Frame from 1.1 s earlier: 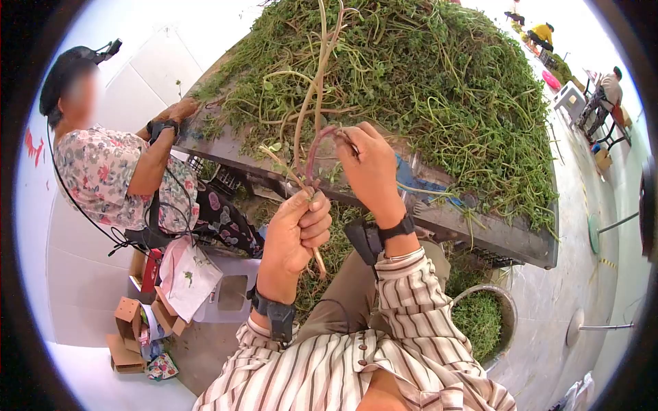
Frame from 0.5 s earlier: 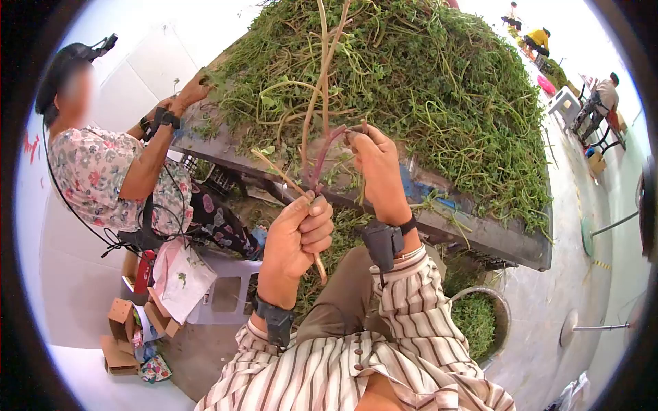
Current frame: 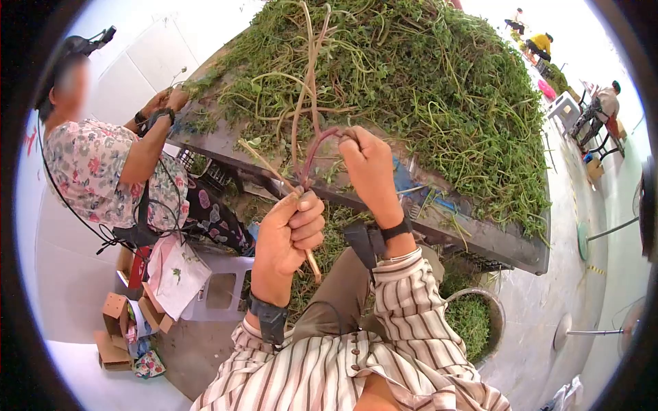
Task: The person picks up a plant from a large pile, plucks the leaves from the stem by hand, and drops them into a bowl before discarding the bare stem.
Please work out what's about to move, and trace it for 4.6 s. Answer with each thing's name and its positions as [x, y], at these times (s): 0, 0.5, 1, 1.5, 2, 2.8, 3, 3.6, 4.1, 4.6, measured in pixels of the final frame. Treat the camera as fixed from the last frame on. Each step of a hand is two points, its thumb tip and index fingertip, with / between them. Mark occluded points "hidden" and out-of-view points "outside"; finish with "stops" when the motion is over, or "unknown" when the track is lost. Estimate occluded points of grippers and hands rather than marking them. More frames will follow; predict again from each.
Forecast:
branched reddish plant stem: [303, 179] [304, 180] [281, 172] [283, 172] [286, 183] [300, 177] [302, 179] [302, 166] stops
bunch of green stem pieces: [362, 164] [359, 165] [357, 161] [326, 169] [377, 151] [349, 165] [350, 164] [337, 153] [350, 146] [338, 149]
left hand: [298, 191]/[300, 208] [295, 192]/[295, 208] [281, 183]/[288, 200] [288, 180]/[297, 194] [291, 190]/[300, 207] [299, 183]/[312, 192] [293, 180]/[313, 190] [303, 174]/[297, 191] [299, 169]/[304, 186] [300, 173]/[309, 181]
right hand: [347, 143]/[350, 146] [363, 129]/[359, 139] [353, 133]/[350, 139] [299, 171]/[299, 176] [377, 119]/[371, 127] [339, 139]/[339, 145] [340, 143]/[341, 149] [319, 151]/[318, 152] [337, 139]/[328, 144] [328, 142]/[317, 159]

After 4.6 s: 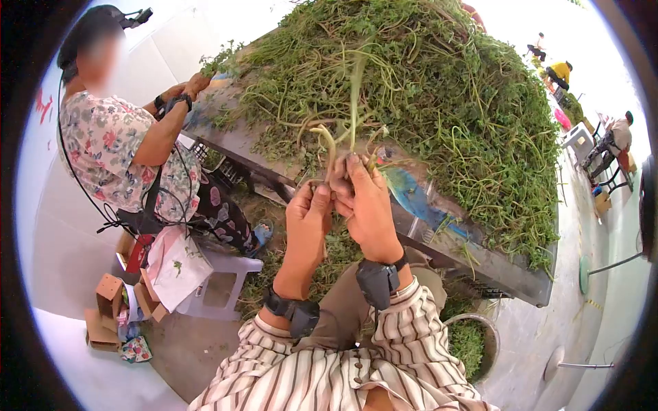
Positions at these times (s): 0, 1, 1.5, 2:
right hand: [355, 157]/[343, 172] [343, 160]/[344, 174] [340, 165]/[339, 175] [336, 164]/[332, 180]

